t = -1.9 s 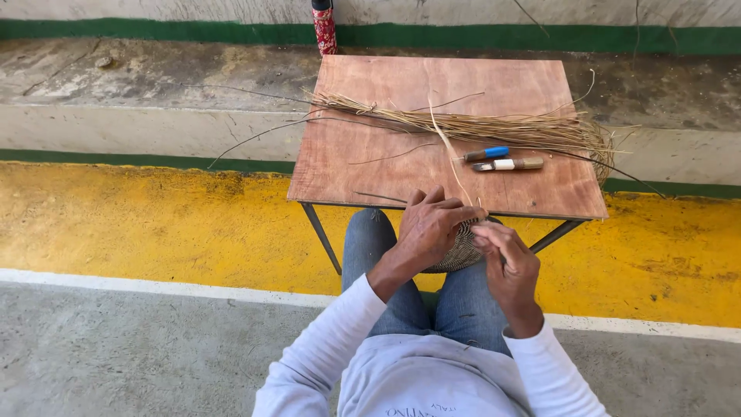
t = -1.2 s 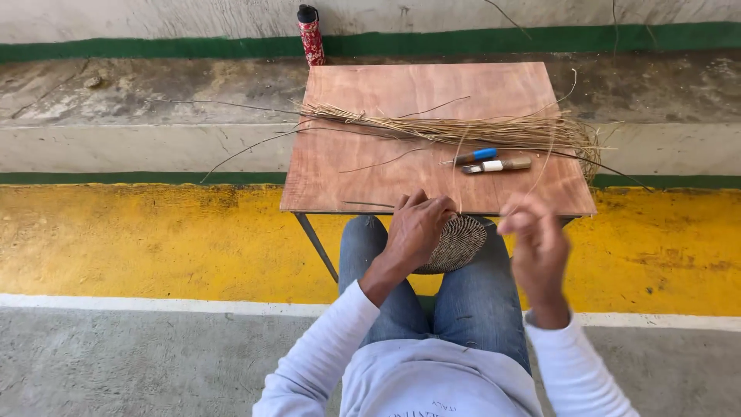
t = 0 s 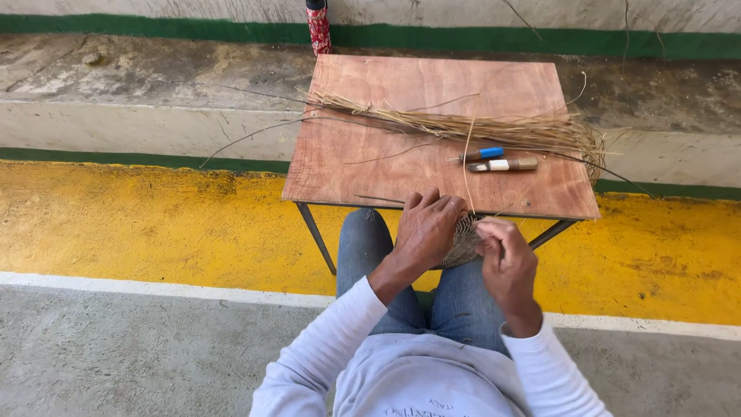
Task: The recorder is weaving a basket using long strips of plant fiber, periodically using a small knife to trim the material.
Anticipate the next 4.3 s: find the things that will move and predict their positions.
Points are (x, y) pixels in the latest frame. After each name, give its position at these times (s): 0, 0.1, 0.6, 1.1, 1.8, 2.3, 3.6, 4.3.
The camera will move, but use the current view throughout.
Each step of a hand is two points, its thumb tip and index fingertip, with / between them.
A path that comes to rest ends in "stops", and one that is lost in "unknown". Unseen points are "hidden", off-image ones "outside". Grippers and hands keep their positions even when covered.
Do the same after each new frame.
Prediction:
round woven basket piece: (459, 243) (462, 241) (467, 242) (469, 244) (467, 245) (466, 248) (474, 247) (460, 251)
long pale fiber strip: (467, 162) (473, 190) (479, 292) (512, 285) (538, 261) (544, 255) (545, 178) (515, 141)
left hand: (462, 216)/(460, 212) (461, 215)/(461, 211) (464, 220)/(465, 214) (458, 228)/(469, 207) (457, 230)/(466, 212) (466, 235)/(463, 229) (464, 233)/(485, 217) (453, 232)/(480, 216)
right hand: (488, 233)/(487, 225) (506, 239)/(504, 231) (523, 217)/(512, 196) (487, 211)/(487, 206) (481, 217)/(483, 204) (475, 223)/(475, 207) (494, 203)/(497, 204) (477, 232)/(482, 225)

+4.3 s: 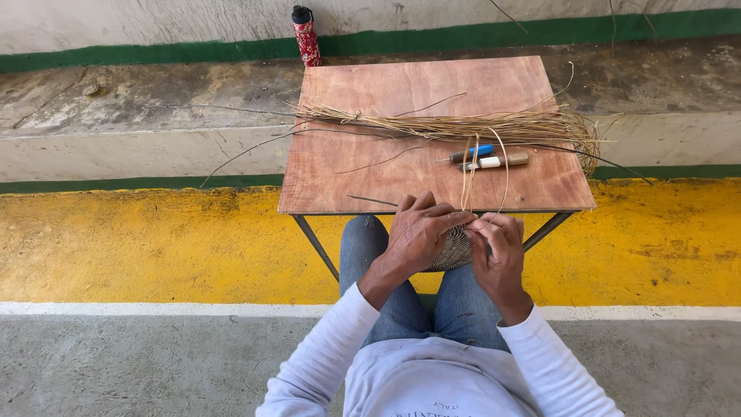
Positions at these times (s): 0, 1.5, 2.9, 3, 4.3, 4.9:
round woven basket piece: (454, 249) (458, 243) (455, 239) (455, 239) (465, 238) (456, 244)
long pale fiber strip: (498, 137) (550, 198) (457, 156) (461, 143) (486, 323) (470, 262)
left hand: (446, 231)/(471, 214) (451, 231)/(471, 217) (454, 210)/(451, 207) (453, 210)/(449, 207) (456, 226)/(458, 214) (448, 234)/(445, 224)
right hand: (469, 229)/(473, 222) (501, 216)/(498, 207) (464, 241)/(469, 237) (465, 248)/(473, 243) (477, 212)/(478, 202) (559, 182)/(568, 167)

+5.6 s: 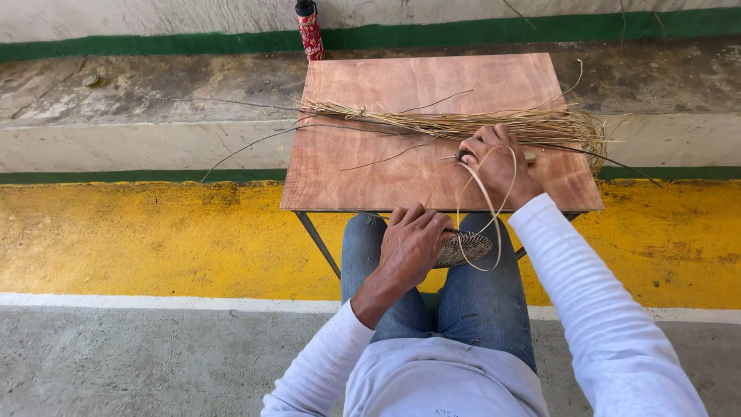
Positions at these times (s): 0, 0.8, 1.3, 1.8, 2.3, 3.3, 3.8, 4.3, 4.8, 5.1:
round woven basket piece: (462, 248) (461, 241) (464, 245) (465, 247) (470, 245) (446, 254) (454, 262) (453, 262) (454, 271) (463, 256)
long pale fiber strip: (496, 226) (490, 195) (484, 197) (485, 201) (465, 212) (453, 242) (456, 249) (464, 249) (471, 255) (499, 232)
blue-handled awl: (465, 153) (503, 286) (478, 298) (483, 293) (481, 296) (470, 155) (497, 144) stops
left hand: (455, 237)/(448, 228) (454, 228)/(445, 220) (458, 236)/(449, 226) (458, 241)/(450, 230) (460, 249)/(455, 236) (437, 248)/(429, 240) (443, 257)/(436, 251) (448, 267)/(440, 255) (451, 274)/(444, 263) (458, 252)/(462, 243)
right hand: (465, 158)/(465, 147) (493, 264)/(497, 246) (468, 271)/(470, 253) (486, 268)/(469, 254) (488, 268)/(465, 256) (470, 157)/(470, 148) (501, 166)/(505, 159) (461, 273)/(464, 261) (467, 278)/(467, 268) (473, 256)/(479, 244)

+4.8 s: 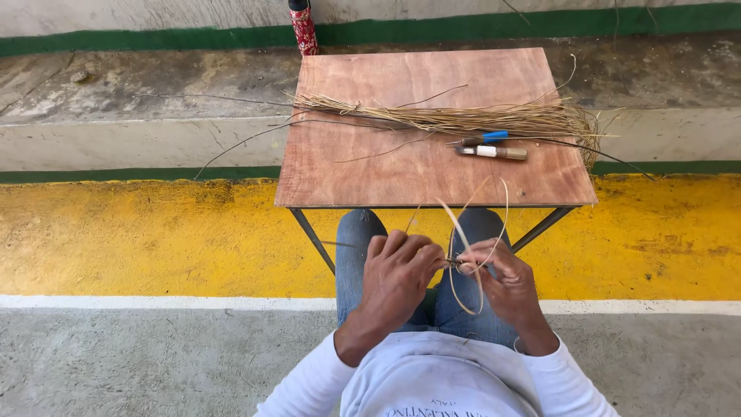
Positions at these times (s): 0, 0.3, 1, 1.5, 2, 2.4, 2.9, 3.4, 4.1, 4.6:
round woven basket piece: (449, 263) (458, 248) (466, 240) (465, 239) (469, 241) (468, 244) (468, 242) (464, 240) (453, 244) (453, 241)
long pale fiber strip: (467, 247) (494, 223) (506, 166) (484, 135) (539, 255) (547, 247) (539, 253) (507, 172) (488, 201) (422, 190)
left hand: (447, 266)/(439, 255) (453, 244)/(457, 236) (450, 232)/(481, 214) (452, 225)/(478, 209) (458, 239)/(485, 221) (460, 235)/(464, 226) (456, 234)/(465, 222) (458, 228)/(460, 219) (455, 224)/(457, 214) (452, 227)/(459, 216)
right hand: (463, 270)/(463, 260) (468, 248)/(474, 236) (493, 197)/(493, 192) (713, 222)/(682, 220) (477, 203)/(471, 194) (488, 202)/(488, 197) (474, 217)/(473, 215) (504, 227)/(503, 219) (463, 242)/(459, 230) (468, 252)/(465, 228)

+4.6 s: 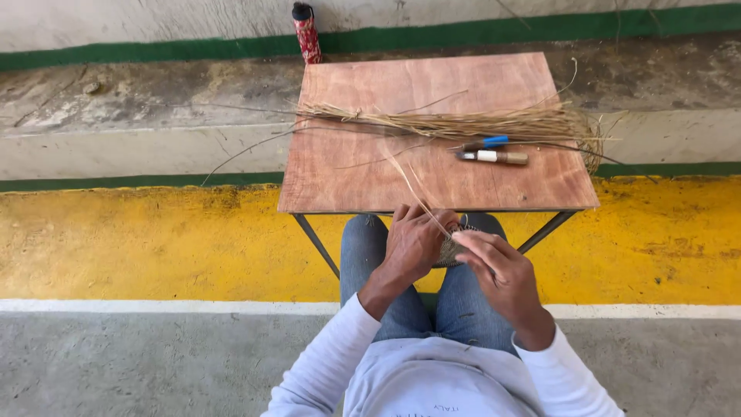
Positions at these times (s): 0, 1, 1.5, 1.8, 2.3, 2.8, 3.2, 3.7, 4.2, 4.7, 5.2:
round woven basket piece: (449, 247) (463, 247) (454, 246) (458, 241) (459, 248) (462, 246) (459, 247) (460, 250) (457, 253) (442, 266) (439, 264)
long pale fiber strip: (417, 197) (496, 157) (431, 195) (538, 264) (491, 285) (541, 315) (541, 304) (543, 295) (544, 307) (513, 282) (532, 279)
left hand: (448, 232)/(454, 222) (449, 243)/(474, 224) (449, 234)/(467, 213) (447, 230)/(466, 213) (448, 248)/(468, 229) (455, 241)/(462, 215) (456, 243)/(460, 222) (449, 244)/(460, 228) (456, 254)/(454, 238) (446, 283)/(446, 268) (435, 279)/(422, 274)
right hand: (463, 257)/(459, 234) (489, 163)/(488, 162) (463, 230)/(469, 222) (609, 267)/(602, 260) (464, 202)/(460, 187) (478, 216)/(477, 212) (471, 225)/(471, 218) (464, 231)/(462, 231) (465, 243)/(461, 241) (463, 285)/(465, 270) (465, 276)/(469, 267)

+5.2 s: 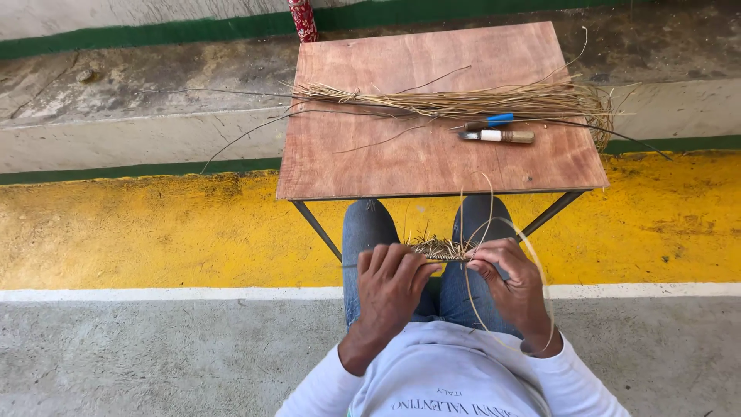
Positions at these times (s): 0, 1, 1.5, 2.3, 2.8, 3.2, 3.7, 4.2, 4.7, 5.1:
round woven basket piece: (442, 251) (475, 232) (469, 227) (457, 235) (467, 225) (463, 229) (470, 227) (466, 229) (462, 228) (472, 234)
long pale fiber strip: (538, 266) (542, 294) (567, 135) (481, 133) (658, 16) (492, 104) (495, 88) (480, 111) (460, 130) (480, 291)
left hand: (438, 267)/(425, 261) (466, 231)/(470, 218) (457, 215)/(485, 199) (461, 210)/(480, 195) (457, 218)/(480, 196) (463, 207)/(468, 196) (468, 211)/(470, 205) (461, 214)/(482, 194) (461, 211)/(479, 192) (467, 226)/(489, 208)
right hand: (470, 263)/(474, 254) (496, 206)/(498, 204) (499, 198)/(500, 184) (478, 231)/(474, 215) (538, 197)/(534, 186) (487, 218)/(488, 210) (486, 191)/(493, 184) (497, 199)/(496, 189) (523, 245)/(517, 239) (534, 207)/(521, 196)

